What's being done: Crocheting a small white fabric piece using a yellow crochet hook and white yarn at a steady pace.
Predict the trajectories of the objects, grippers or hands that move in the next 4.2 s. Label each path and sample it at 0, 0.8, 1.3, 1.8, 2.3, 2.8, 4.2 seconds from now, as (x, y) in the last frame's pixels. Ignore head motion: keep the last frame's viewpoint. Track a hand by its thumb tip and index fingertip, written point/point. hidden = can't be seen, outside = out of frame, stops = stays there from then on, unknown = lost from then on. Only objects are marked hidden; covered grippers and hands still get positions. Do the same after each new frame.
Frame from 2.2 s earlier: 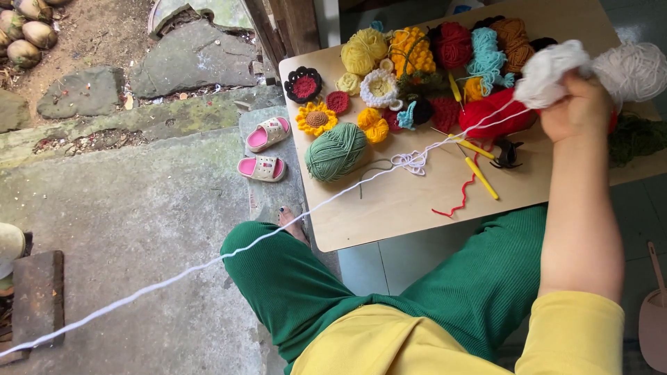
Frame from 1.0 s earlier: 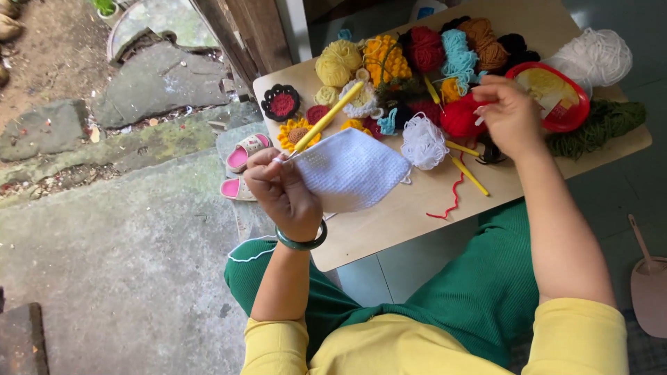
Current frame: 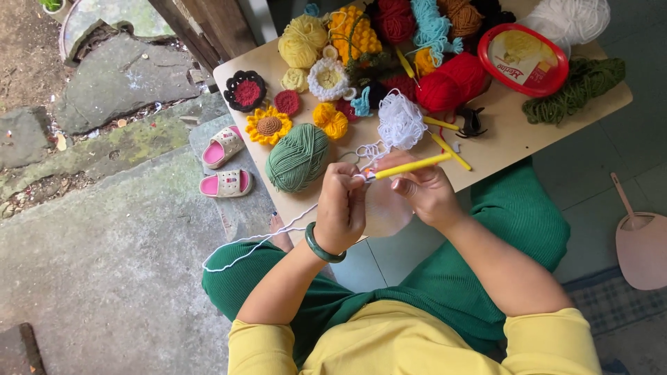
white crocheted fabric piece: (386, 208) (368, 202) (365, 202) (379, 210) (375, 214) (393, 209) (375, 213)
yellow crochet hook: (409, 167) (416, 154) (406, 162) (410, 165) (416, 166) (434, 157) (427, 162)
left hand: (360, 182)/(361, 187) (373, 181)/(372, 158) (364, 197)/(357, 151) (369, 198)/(367, 156) (366, 192)/(366, 152) (353, 179)/(350, 155) (369, 206)/(366, 165)
right hand: (390, 181)/(377, 170) (400, 160)/(397, 152) (393, 174)/(390, 165) (394, 179)/(384, 174) (396, 181)/(388, 174) (412, 170)/(408, 166) (401, 174)/(398, 166)

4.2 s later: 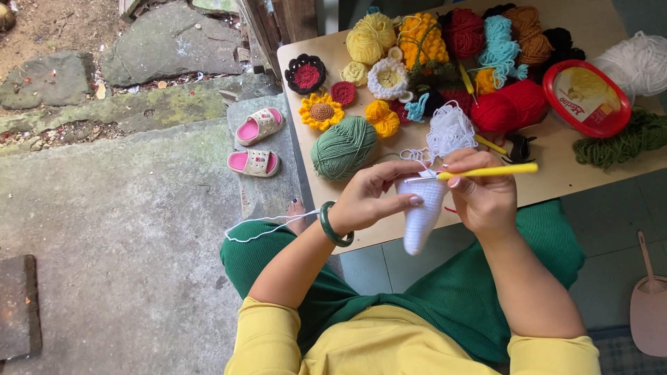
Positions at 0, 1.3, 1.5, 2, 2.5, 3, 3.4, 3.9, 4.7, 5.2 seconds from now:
white crocheted fabric piece: (420, 210) (397, 220) (401, 216) (416, 192) (426, 207) (410, 192) (439, 209) (408, 170) (380, 155) (401, 170)
yellow crochet hook: (483, 172) (500, 207) (495, 221) (454, 234) (454, 236) (481, 239) (469, 248) (461, 244) (461, 243) (490, 195)
left hand: (418, 202)/(424, 162) (415, 202)/(422, 183) (413, 196)/(420, 176) (423, 183)/(421, 163) (426, 182)/(424, 162) (423, 185)/(421, 159) (438, 198)/(439, 173) (427, 206)/(423, 178) (404, 184)/(414, 173) (425, 197)/(424, 182)
right hand: (453, 178)/(451, 171) (444, 206)/(452, 200) (440, 210)/(446, 206) (427, 200)/(422, 194) (431, 201)/(421, 201) (437, 207)/(432, 202) (443, 214)/(435, 214) (447, 218)/(435, 217) (425, 212)/(422, 211) (459, 191)/(450, 188)

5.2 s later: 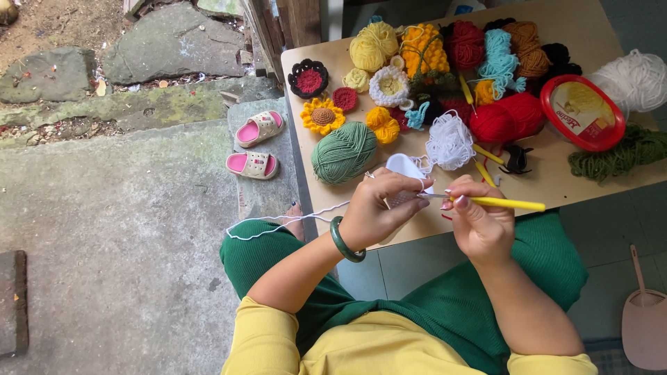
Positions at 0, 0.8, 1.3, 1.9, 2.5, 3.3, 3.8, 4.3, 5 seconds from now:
white crocheted fabric piece: (405, 174) (389, 233) (397, 243) (396, 252) (414, 231) (417, 223) (408, 222) (406, 222) (432, 189)
yellow crochet hook: (492, 202) (498, 226) (497, 231) (500, 217) (498, 204) (488, 204) (497, 213) (502, 221) (461, 252)
left hand: (428, 201)/(428, 187) (416, 229)/(429, 210) (417, 226)/(436, 208) (410, 234)/(442, 227) (425, 218)/(439, 195) (423, 205)/(428, 177) (419, 206)/(425, 189) (417, 206)/(425, 190) (437, 195)/(435, 175)
right hand: (461, 197)/(453, 194) (446, 227)/(444, 226) (448, 227)/(445, 228) (453, 226)/(450, 225) (459, 202)/(453, 197) (455, 199)/(447, 197) (461, 209)/(451, 214) (463, 217)/(454, 221) (438, 210)/(431, 212)

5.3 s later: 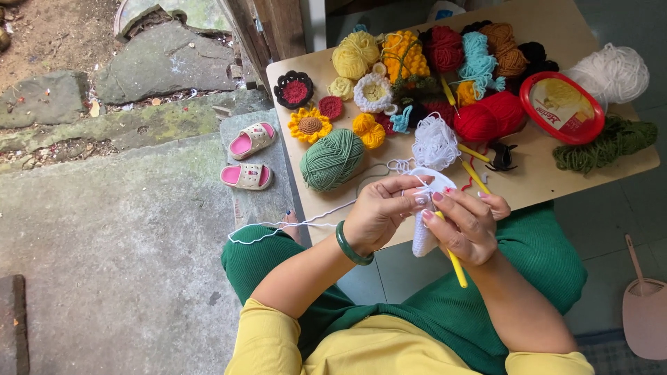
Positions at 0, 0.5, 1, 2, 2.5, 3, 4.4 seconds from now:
white crocheted fabric piece: (428, 210) (410, 215) (423, 181) (382, 166) (400, 220) (384, 240) (421, 242)
yellow crochet hook: (451, 253) (478, 250) (460, 253) (474, 237) (487, 207) (484, 243) (504, 227)
left hand: (427, 200)/(427, 177) (419, 203)/(416, 172) (435, 209)/(433, 184) (410, 195)/(423, 187) (419, 210)/(421, 184) (406, 222)/(425, 202) (434, 226)/(440, 195)
right hand: (431, 214)/(418, 218) (431, 220)/(427, 216) (439, 220)/(427, 224) (429, 212)/(425, 211) (454, 202)/(447, 200) (436, 224)/(433, 234) (459, 227)/(453, 215)

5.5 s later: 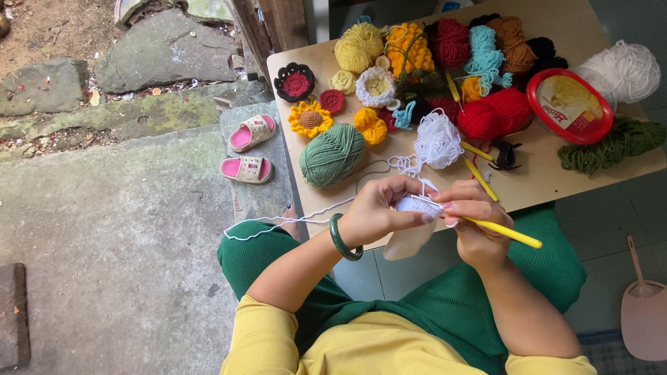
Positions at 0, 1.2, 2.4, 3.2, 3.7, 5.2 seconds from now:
white crocheted fabric piece: (412, 226) (387, 175) (415, 214) (409, 213) (396, 231) (402, 212)
yellow crochet hook: (493, 227) (465, 262) (481, 246) (498, 208) (497, 233) (502, 210)
left hand: (431, 221)/(433, 192) (421, 199)/(423, 184) (428, 210)/(422, 173) (429, 210)/(433, 182) (417, 219)/(433, 192) (419, 217)/(425, 192)
right hand: (447, 219)/(442, 212) (425, 229)/(428, 226) (440, 225)/(436, 219) (467, 203)/(458, 202) (446, 232)/(443, 229) (468, 214)/(458, 212)

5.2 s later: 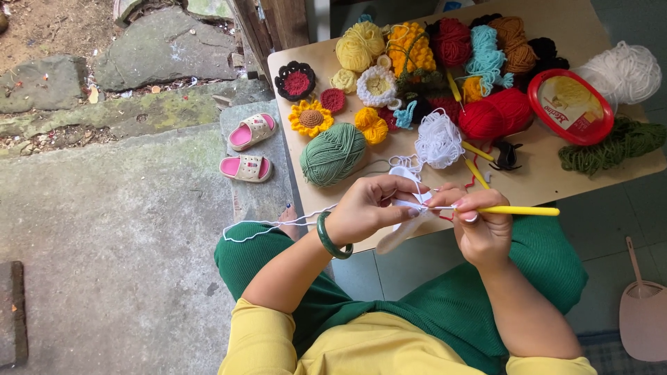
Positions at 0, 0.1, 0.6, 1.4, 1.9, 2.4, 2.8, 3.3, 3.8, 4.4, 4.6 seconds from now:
white crocheted fabric piece: (404, 211) (403, 214) (409, 167) (433, 216) (389, 190) (409, 226) (398, 235) (386, 252) (415, 220) (405, 226) (403, 217)
yellow crochet hook: (504, 210) (505, 215) (462, 264) (460, 263) (493, 234) (496, 206) (503, 241) (501, 218) (493, 222) (502, 205) (508, 220)
left hand: (421, 217)/(427, 192) (421, 219)/(427, 193) (418, 196)/(426, 188) (430, 216)/(435, 186) (412, 204)/(423, 184) (422, 210)/(429, 179) (419, 225)/(434, 189) (403, 233)/(435, 212) (434, 218)/(441, 179) (421, 214)/(427, 185) (421, 214)/(426, 188)
right hand: (470, 214)/(460, 212) (466, 217)/(457, 217) (425, 229)/(429, 225) (434, 229)/(424, 237) (454, 224)/(445, 216) (470, 207)/(459, 200) (455, 241)/(448, 228) (464, 227)/(450, 221) (452, 215)/(443, 206) (474, 212)/(464, 207) (467, 222)/(457, 215)

